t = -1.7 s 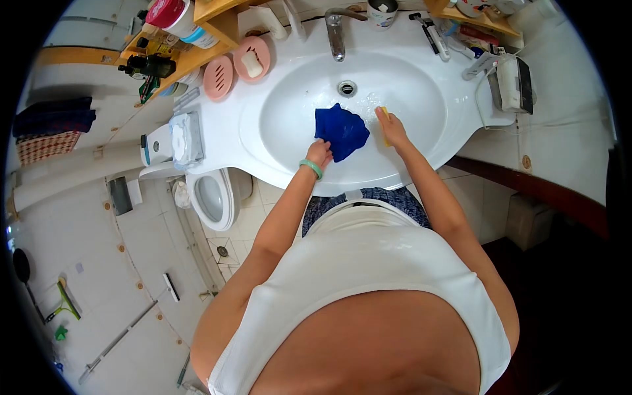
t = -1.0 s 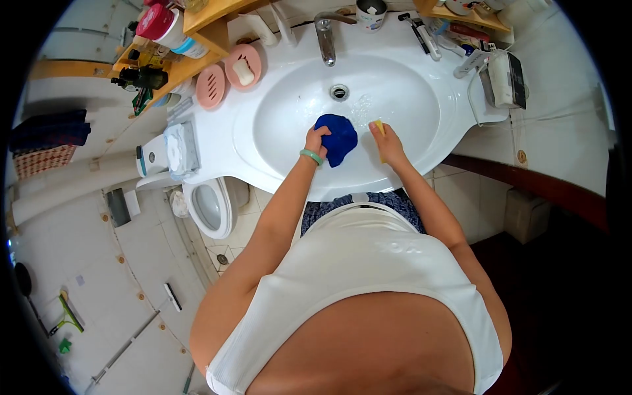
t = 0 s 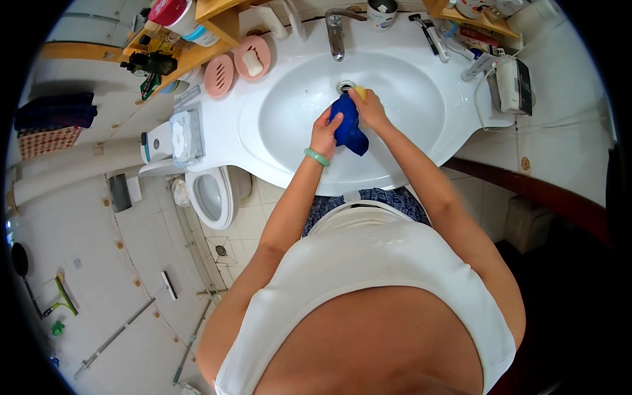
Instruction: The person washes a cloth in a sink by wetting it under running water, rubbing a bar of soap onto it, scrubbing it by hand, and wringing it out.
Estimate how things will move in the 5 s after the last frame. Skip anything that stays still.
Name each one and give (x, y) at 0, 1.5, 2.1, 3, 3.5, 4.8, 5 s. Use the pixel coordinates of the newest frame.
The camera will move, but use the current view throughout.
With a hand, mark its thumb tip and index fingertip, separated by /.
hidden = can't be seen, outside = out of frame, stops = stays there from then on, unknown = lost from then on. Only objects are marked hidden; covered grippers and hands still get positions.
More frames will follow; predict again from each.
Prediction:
blue cloth: (348, 124) (351, 138) (339, 120) (339, 134) (317, 113) (348, 129) (350, 155)
yellow soap bar: (359, 94) (356, 109) (338, 129) (364, 146) (351, 137) (374, 130) (348, 131)
left hand: (341, 115)/(343, 103) (347, 152)/(353, 125) (330, 145)/(341, 122) (337, 119)/(332, 120) (313, 82)/(307, 86) (346, 147)/(353, 126) (349, 155)/(355, 129)
right hand: (347, 92)/(361, 95) (344, 115)/(363, 104) (332, 138)/(348, 117) (365, 122)/(352, 140) (351, 112)/(336, 130) (365, 118)/(367, 122) (342, 141)/(353, 118)

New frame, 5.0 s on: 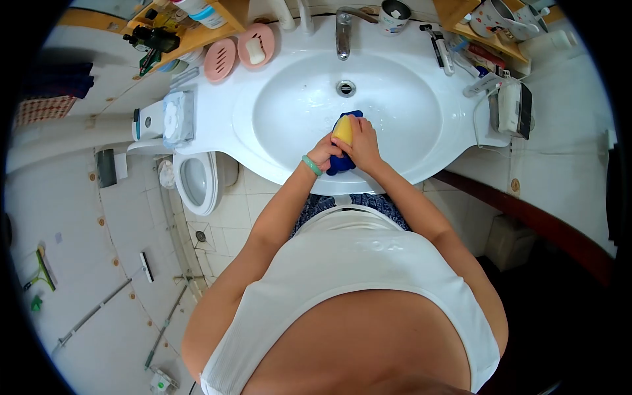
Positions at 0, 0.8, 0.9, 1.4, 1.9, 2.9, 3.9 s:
blue cloth: (342, 155) (327, 142) (331, 138) (310, 137) (302, 140) (314, 130) (333, 142)
yellow soap bar: (343, 131) (330, 117) (337, 103) (331, 100) (228, 69) (215, 60) (215, 60)
left hand: (340, 155)/(350, 130) (331, 153)/(334, 119) (333, 157)/(340, 124) (311, 156)/(319, 128) (305, 158)/(307, 129) (303, 134)/(315, 111) (325, 126)/(338, 121)
right hand: (336, 140)/(349, 118) (319, 114)/(337, 103) (325, 101)/(340, 99) (337, 76)/(312, 91) (213, 69)/(215, 68) (317, 89)/(315, 103) (324, 140)/(329, 134)

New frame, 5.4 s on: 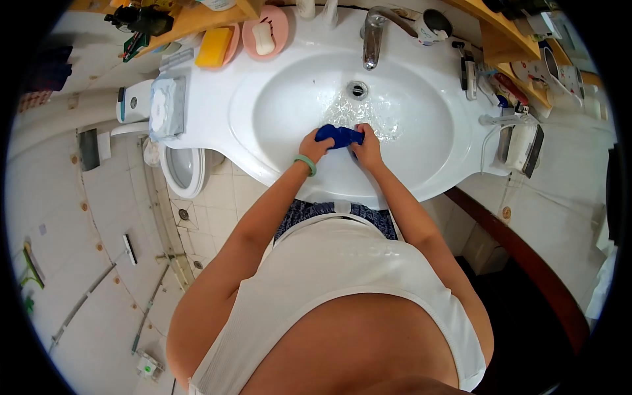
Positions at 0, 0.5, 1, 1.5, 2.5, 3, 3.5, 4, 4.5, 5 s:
blue cloth: (340, 136) (338, 139) (336, 138) (339, 139) (338, 143) (346, 147) (334, 152) (342, 140) (351, 142) (330, 129)
left hand: (332, 149)/(330, 133) (333, 120)/(340, 126) (329, 120)/(337, 128) (345, 129)/(349, 134) (335, 123)/(348, 126) (346, 125)/(354, 129) (336, 122)/(344, 129) (338, 119)/(343, 120) (307, 130)/(310, 116) (323, 133)/(307, 107)
right hand: (352, 145)/(353, 127) (331, 120)/(342, 117) (327, 130)/(335, 131) (331, 130)/(339, 135) (328, 145)/(336, 135) (343, 120)/(355, 121) (333, 138)/(339, 133) (345, 140)/(342, 140) (395, 144)/(402, 142) (358, 138)/(362, 121)

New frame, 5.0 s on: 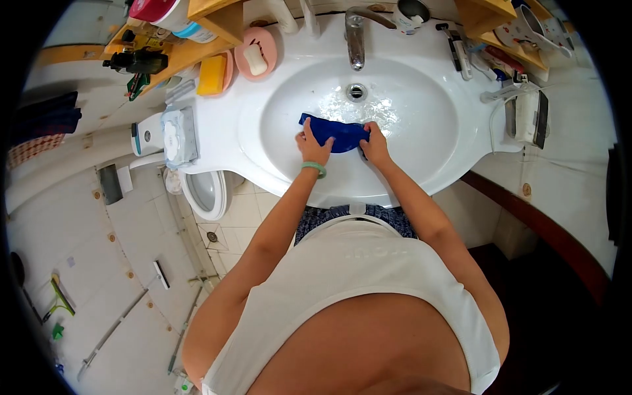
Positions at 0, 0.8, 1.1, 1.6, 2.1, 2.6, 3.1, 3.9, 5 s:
blue cloth: (336, 134) (344, 139) (342, 138) (346, 147) (353, 141) (363, 131) (354, 90) (371, 82) (322, 114)
left hand: (329, 139)/(310, 118) (337, 122)/(346, 126) (336, 120)/(345, 125) (343, 120)/(353, 123) (349, 117)/(358, 124) (362, 115)/(359, 118) (356, 76)/(357, 78) (374, 74)/(375, 65) (319, 99)/(328, 103)
right hand: (364, 139)/(365, 122) (327, 144)/(336, 138) (334, 138)/(341, 138) (343, 126)/(350, 125) (351, 117)/(358, 118) (372, 111)/(378, 115) (387, 19)/(385, 31) (374, 99)/(382, 79) (307, 123)/(315, 117)

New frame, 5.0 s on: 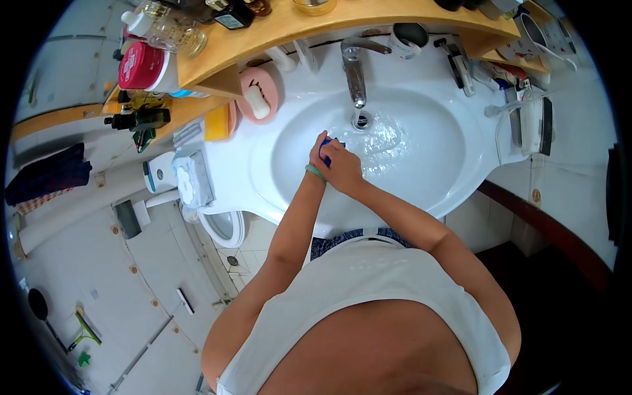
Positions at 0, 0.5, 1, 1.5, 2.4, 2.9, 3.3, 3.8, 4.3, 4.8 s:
blue cloth: (329, 151) (345, 152) (345, 122) (354, 120) (361, 130) (349, 121) (361, 129) (359, 126) (343, 125) (344, 126)
left hand: (324, 135)/(334, 139) (338, 127)/(346, 132) (325, 102)/(342, 100) (352, 106)/(366, 108) (353, 107)/(361, 108) (318, 114)/(314, 108) (351, 107)/(360, 108) (356, 130)/(358, 124) (299, 135)/(295, 124) (319, 142)/(315, 130)
right hand: (316, 164)/(322, 156) (348, 122)/(347, 126) (365, 106)/(347, 110) (345, 122)/(355, 118) (362, 99)/(367, 100) (373, 114)/(369, 112) (362, 144)/(366, 135) (365, 117)/(373, 122) (380, 97)/(380, 90) (371, 104)/(367, 103)

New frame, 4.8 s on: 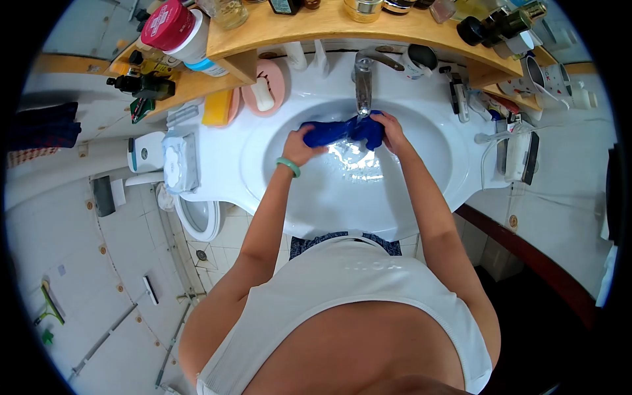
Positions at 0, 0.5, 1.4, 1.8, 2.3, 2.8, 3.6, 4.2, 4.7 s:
blue cloth: (343, 132) (350, 134) (357, 144) (355, 136) (339, 132) (352, 131) (362, 141) (338, 125) (358, 129)
left hand: (316, 144)/(313, 131) (328, 109)/(348, 114) (355, 115)/(362, 121) (348, 116)/(357, 121) (310, 123)/(305, 124) (348, 112)/(362, 111) (355, 115)/(362, 119) (316, 120)/(307, 111) (352, 116)/(363, 117)
right hand: (372, 116)/(368, 114) (349, 128)/(350, 122) (356, 116)/(363, 116) (361, 117)/(364, 115) (373, 141)/(373, 125) (335, 152)/(344, 140) (360, 116)/(366, 116) (365, 123)/(365, 113) (341, 135)/(354, 133)

